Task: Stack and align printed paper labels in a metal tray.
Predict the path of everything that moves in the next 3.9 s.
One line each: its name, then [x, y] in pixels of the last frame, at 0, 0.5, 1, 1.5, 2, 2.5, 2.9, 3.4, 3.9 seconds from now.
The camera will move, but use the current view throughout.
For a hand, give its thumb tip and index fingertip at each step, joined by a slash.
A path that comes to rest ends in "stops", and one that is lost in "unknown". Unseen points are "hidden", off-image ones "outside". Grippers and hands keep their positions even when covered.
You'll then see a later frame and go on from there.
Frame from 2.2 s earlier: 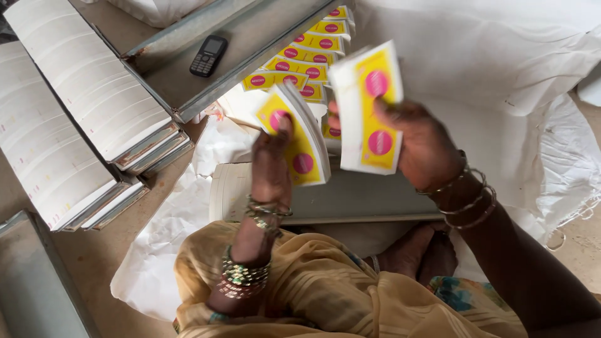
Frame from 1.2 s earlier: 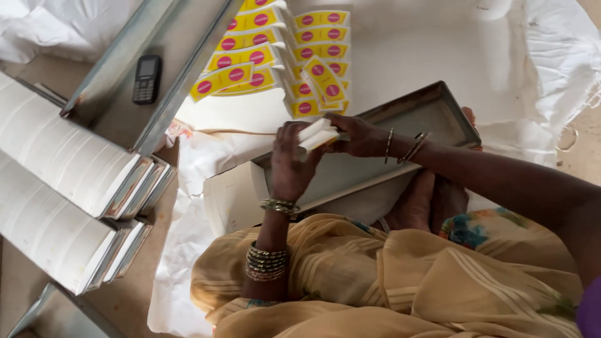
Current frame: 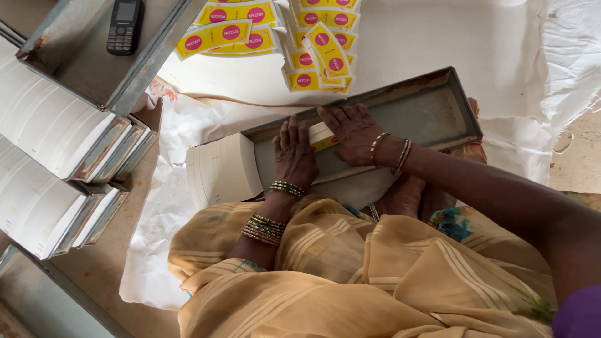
thick stack of yellow labels: [320, 137] [313, 140] [309, 135] [311, 138] [314, 136] [313, 138] [312, 137] [302, 133] [298, 136]
left hand: [311, 153]/[305, 124] [307, 155]/[285, 120] [298, 150]/[263, 125] [299, 154]/[284, 138] [311, 146]/[296, 131] [290, 156]/[285, 139] [290, 158]/[285, 133] [290, 156]/[281, 132] [300, 145]/[287, 126]
right hand: [334, 153]/[321, 109] [340, 144]/[322, 113] [335, 143]/[322, 110] [333, 143]/[326, 118] [328, 147]/[326, 124] [331, 143]/[323, 119] [348, 102]/[329, 100] [312, 147]/[308, 109] [313, 150]/[311, 123]

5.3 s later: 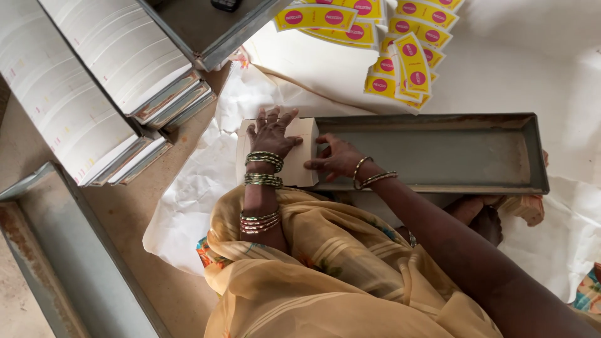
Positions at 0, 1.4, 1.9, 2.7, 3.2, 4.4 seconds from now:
small bundle of yellow labels: [413, 64] [397, 63] [401, 63] [354, 136] [348, 137] [370, 148]
left hand: [303, 141]/[295, 113] [337, 126]/[334, 127] [329, 118]/[325, 119] [345, 126]/[341, 122] [340, 128]/[335, 125] [351, 157]/[352, 142]
right hand: [307, 163]/[321, 139] [378, 74]/[419, 56] [391, 80]/[417, 65] [396, 93]/[425, 87] [434, 80]/[437, 86] [388, 150]/[383, 131]

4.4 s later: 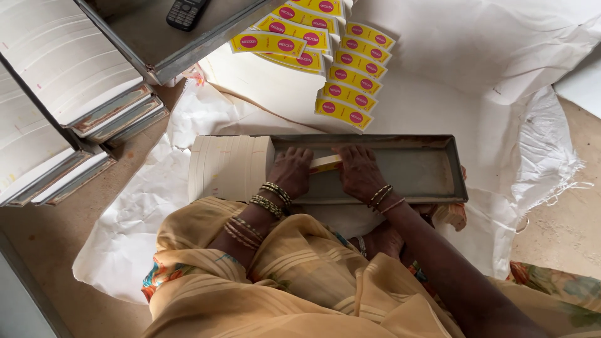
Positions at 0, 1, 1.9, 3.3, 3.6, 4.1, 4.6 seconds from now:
small bundle of yellow labels: [325, 164] [326, 161] [336, 161] [330, 158] [303, 160] [284, 176] [283, 174]
left hand: [308, 173]/[308, 159] [309, 171]/[310, 155] [316, 172]/[318, 156] [315, 148]/[306, 134] [258, 114]/[252, 110] [276, 147]/[274, 133] [277, 149]/[278, 138]
right hand: [341, 167]/[336, 150] [341, 171]/[337, 149] [349, 168]/[346, 148] [334, 167]/[339, 155] [303, 172]/[312, 164] [273, 185]/[291, 161] [277, 209]/[289, 156]

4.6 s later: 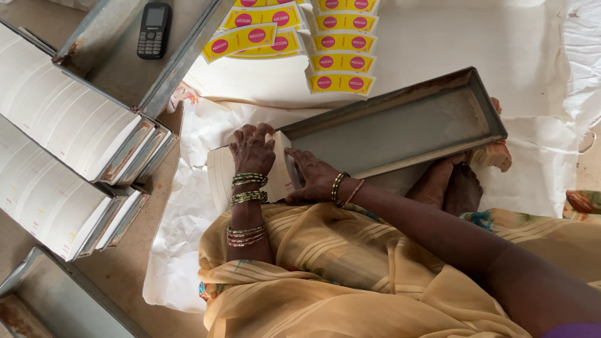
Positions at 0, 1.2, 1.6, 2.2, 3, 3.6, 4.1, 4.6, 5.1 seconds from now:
thin stack of yellow labels: outside outside outside [341, 14] outside [325, 9] [313, 7] [304, 13] [324, 3]
left hand: [274, 143]/[272, 131] [343, 131]/[341, 127] [356, 138]/[351, 130] [353, 135]/[348, 130] [347, 134]/[342, 128] [345, 135]/[341, 131] [345, 136]/[340, 130] [344, 134]/[339, 130] [344, 130]/[340, 127]
right hand: [288, 201]/[287, 146] [380, 28]/[387, 26] [366, 6]/[374, 11] [381, 7]/[388, 7] [365, 14]/[367, 3] outside/[375, 3] [369, 30]/[378, 12] [366, 31]/[371, 16] [376, 12]/[383, 7]

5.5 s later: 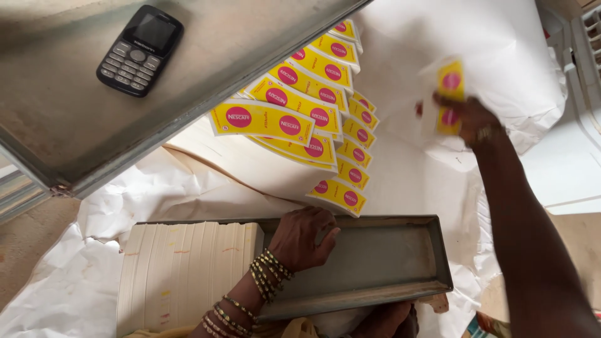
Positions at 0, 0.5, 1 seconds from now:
thin stack of yellow labels: [450, 98] [347, 236] [361, 243]
left hand: [334, 232]/[327, 226] [348, 256]/[347, 228] [323, 245]/[331, 234]
right hand: [432, 100]/[425, 103] [342, 244]/[350, 224] [367, 259]/[382, 233]

